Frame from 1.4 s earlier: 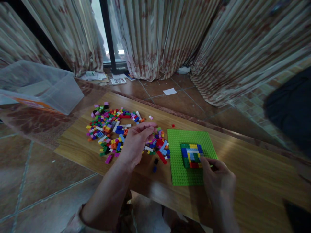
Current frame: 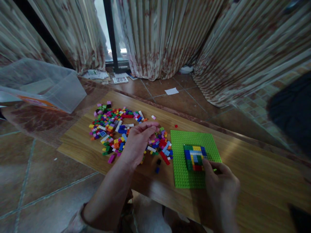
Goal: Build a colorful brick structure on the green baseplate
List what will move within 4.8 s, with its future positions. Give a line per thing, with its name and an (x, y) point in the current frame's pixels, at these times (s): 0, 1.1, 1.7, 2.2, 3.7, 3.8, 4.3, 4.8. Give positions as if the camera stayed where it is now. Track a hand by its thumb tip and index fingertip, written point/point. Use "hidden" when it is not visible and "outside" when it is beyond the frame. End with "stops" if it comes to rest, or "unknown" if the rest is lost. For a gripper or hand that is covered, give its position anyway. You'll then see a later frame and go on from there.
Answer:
small blue brick: (157, 170) (157, 170) (157, 170) (157, 170) (197, 163) (196, 163) hidden hidden
right hand: (205, 160)/(206, 166) (206, 162)/(206, 167) (210, 161)/(211, 162) (205, 159)/(207, 161) (202, 167)/(198, 164) (201, 166)/(196, 164) (201, 168)/(195, 168) (209, 164)/(206, 161)

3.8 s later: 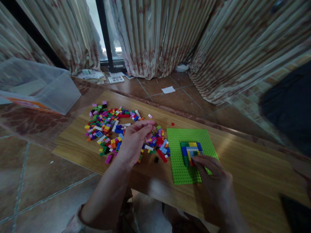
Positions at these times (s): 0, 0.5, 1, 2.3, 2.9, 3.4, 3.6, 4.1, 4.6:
right hand: (197, 163)/(193, 161) (198, 164)/(192, 164) (205, 160)/(202, 157) (198, 158)/(196, 161) (192, 158)/(195, 161) (194, 159)/(195, 161) (195, 159)/(195, 161) (198, 160)/(195, 163) (198, 160)/(196, 163)

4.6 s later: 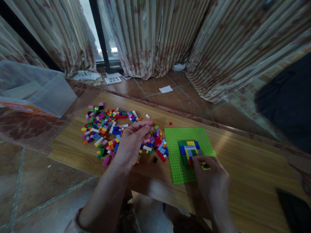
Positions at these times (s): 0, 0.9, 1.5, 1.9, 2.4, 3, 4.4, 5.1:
left hand: (154, 126)/(153, 123) (187, 160)/(190, 143) (183, 134)/(183, 128) (176, 169)/(178, 163) (145, 218)/(152, 209) (174, 229)/(179, 213) (171, 135)/(172, 129) (197, 157)/(202, 144)
right hand: (196, 158)/(194, 161) (208, 162)/(205, 163) (191, 163)/(200, 148) (179, 168)/(193, 151) (182, 174)/(192, 152) (200, 173)/(194, 162) (178, 141)/(182, 135) (201, 155)/(197, 147)

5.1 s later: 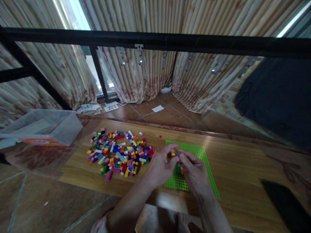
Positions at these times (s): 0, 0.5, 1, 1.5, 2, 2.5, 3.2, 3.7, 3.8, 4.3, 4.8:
small lime green brick: hidden hidden (193, 149) (206, 149) (183, 154) (178, 153) stops
left hand: (178, 158)/(180, 147) (181, 159)/(186, 154) (176, 150)/(179, 150) (175, 148)/(176, 151) (173, 156)/(177, 153) (175, 158)/(179, 155) (176, 160)/(178, 160) (175, 155)/(177, 155) (175, 152)/(178, 153) (184, 152)/(184, 150) (187, 154)/(185, 155)
right hand: (179, 155)/(177, 151) (184, 153)/(181, 155) (201, 151)/(192, 150) (205, 153)/(204, 152) (186, 156)/(183, 154) (182, 153)/(179, 153) (181, 152)/(178, 153) (183, 153)/(179, 151) (188, 152)/(183, 148) (184, 159)/(181, 150) (182, 160)/(182, 155)

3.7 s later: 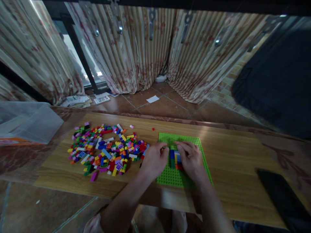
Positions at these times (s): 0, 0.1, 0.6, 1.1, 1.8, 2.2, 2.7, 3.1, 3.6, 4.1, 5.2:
small lavender brick: hidden hidden (177, 150) (179, 152) (185, 149) (179, 148) stops
small yellow brick: hidden hidden hidden hidden (168, 147) (166, 146) (168, 148) (168, 147) (174, 151) (184, 150) (183, 150)
left hand: (168, 150)/(172, 149) (169, 147)/(172, 147) (179, 148)/(179, 145) (181, 150)/(180, 150) (166, 148)/(172, 145) (166, 147)/(170, 144) (167, 150)/(171, 145) (167, 149)/(171, 145) (176, 150)/(177, 147) (179, 151)/(180, 150) (171, 152)/(173, 148)
right hand: (178, 147)/(173, 145) (183, 146)/(178, 142) (178, 155)/(175, 146) (176, 157)/(176, 151) (185, 152)/(185, 149) (180, 150)/(178, 147) (179, 148)/(178, 147) (179, 148)/(178, 148) (182, 153)/(178, 149) (186, 154)/(184, 151) (182, 147)/(181, 148)

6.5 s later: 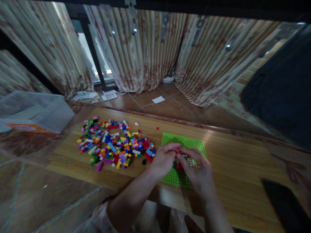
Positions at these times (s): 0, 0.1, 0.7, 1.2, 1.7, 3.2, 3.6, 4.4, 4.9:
long red brick: (149, 157) (149, 157) (149, 157) (147, 157) (175, 150) (145, 165) stops
short red brick: (146, 145) (146, 145) (146, 145) (146, 145) hidden (146, 145) (186, 142) (187, 149) (186, 149)
left hand: (176, 154)/(183, 146) (176, 156)/(184, 148) (137, 127)/(139, 124) (143, 129)/(144, 127) (163, 144)/(168, 139) (130, 124)/(132, 122) (141, 128)/(141, 126) (157, 135)/(159, 135) (182, 159)/(187, 149)
right hand: (179, 155)/(179, 151) (179, 155)/(178, 152) (153, 158)/(151, 157) (150, 162)/(148, 158) (182, 154)/(176, 150) (145, 147)/(146, 144) (184, 144)/(187, 142) (191, 152)/(188, 149) (190, 151)/(187, 149)

